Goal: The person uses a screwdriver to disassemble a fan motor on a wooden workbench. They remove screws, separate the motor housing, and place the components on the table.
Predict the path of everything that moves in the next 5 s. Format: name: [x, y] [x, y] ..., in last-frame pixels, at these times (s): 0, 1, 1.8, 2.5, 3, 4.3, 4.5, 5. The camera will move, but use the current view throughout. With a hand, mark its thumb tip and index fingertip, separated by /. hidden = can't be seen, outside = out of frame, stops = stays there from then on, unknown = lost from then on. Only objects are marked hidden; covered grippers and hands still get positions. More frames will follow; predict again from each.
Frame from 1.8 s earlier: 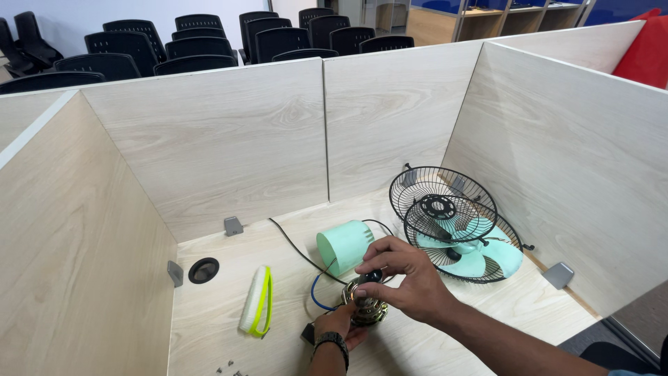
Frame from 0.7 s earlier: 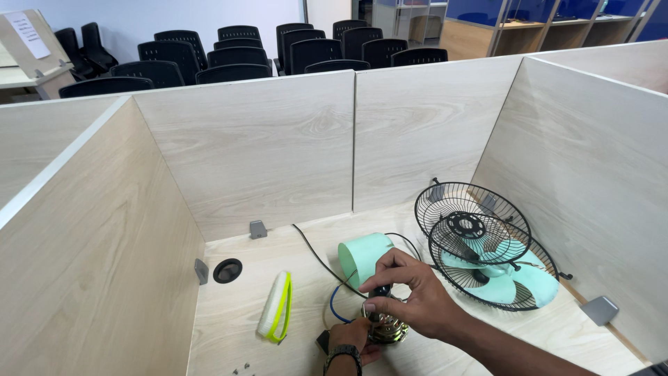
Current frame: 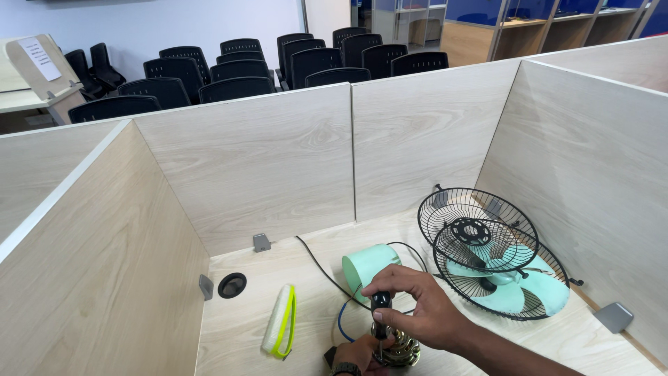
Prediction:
black-handled screwdriver: [381, 311] [387, 319] [388, 322] [387, 328] [392, 325] [389, 320] [390, 322] [389, 336]
left hand: [390, 336]/[382, 351] [388, 338]/[382, 351] [390, 341]/[380, 355] [386, 339]/[378, 355] [388, 339]/[380, 355] [388, 339]/[381, 354] [388, 339]/[382, 354] [384, 348]/[380, 369]
right hand: [378, 318]/[364, 297] [381, 327]/[375, 304] [387, 333]/[377, 302] [386, 341]/[381, 314] [389, 337]/[390, 322] [392, 328]/[383, 302] [389, 325]/[383, 305] [402, 339]/[382, 313]

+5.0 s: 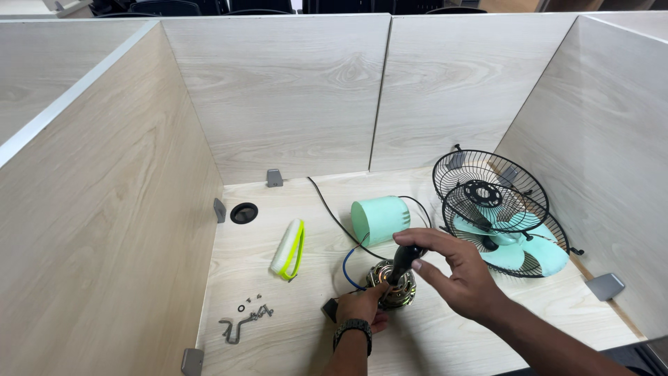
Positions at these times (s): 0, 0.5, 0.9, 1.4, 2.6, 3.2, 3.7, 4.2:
black-handled screwdriver: [403, 262] [417, 284] [429, 292] [418, 279] [422, 264] [416, 265] stops
left hand: [387, 284]/[380, 302] [387, 299]/[381, 316] [390, 304]/[384, 321] [394, 298]/[386, 313] [394, 287]/[390, 302] [391, 287]/[390, 300] [399, 284]/[394, 303] [397, 285]/[395, 300]
right hand: [415, 266]/[399, 241] [424, 288]/[411, 264] [428, 300]/[417, 277] [415, 285]/[405, 263] [423, 268]/[409, 244] [406, 270]/[399, 248] [412, 269]/[405, 244] [412, 267]/[404, 247]

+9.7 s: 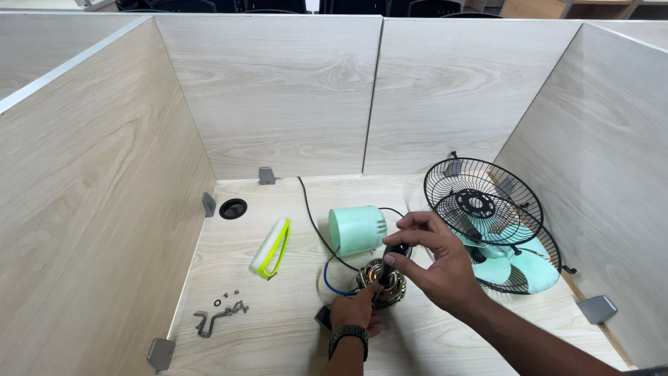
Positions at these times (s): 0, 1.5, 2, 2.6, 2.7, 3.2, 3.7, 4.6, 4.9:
right hand: [387, 261]/[383, 242] [381, 265]/[375, 247] [380, 264]/[373, 248] [380, 270]/[376, 250] [380, 270]/[374, 248] [384, 268]/[378, 243] [387, 269]/[381, 249] [388, 263]/[386, 248] [383, 271]/[399, 261]

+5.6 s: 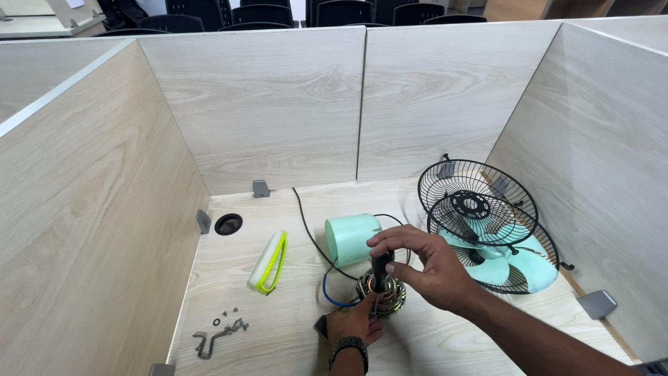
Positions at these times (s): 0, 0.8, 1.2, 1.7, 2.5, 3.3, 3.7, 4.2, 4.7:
right hand: [386, 274]/[374, 257] [373, 275]/[392, 270] [383, 271]/[368, 253] [381, 273]/[398, 264] [382, 274]/[371, 255] [378, 278]/[366, 253] [376, 272]/[366, 250] [391, 261]/[373, 251] [384, 262]/[371, 241]

